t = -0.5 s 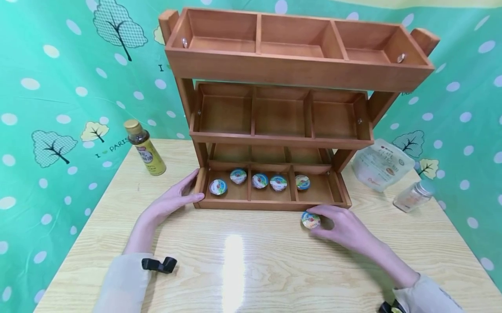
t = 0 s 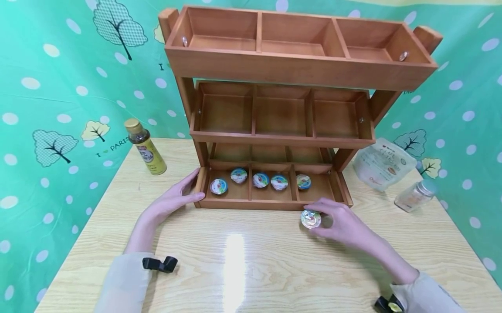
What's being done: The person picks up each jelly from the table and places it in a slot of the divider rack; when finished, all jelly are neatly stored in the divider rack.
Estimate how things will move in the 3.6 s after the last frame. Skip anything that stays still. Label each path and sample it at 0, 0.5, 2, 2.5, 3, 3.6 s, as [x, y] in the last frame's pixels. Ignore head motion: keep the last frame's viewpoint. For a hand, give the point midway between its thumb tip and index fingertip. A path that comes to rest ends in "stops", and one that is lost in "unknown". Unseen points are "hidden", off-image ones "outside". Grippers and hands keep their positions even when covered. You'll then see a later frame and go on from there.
small jelly cup with blue lid: [311, 218] [316, 179] [324, 184] [322, 186] stops
right hand: [306, 220] [310, 181] [319, 185] [318, 187] [319, 188] [320, 182]

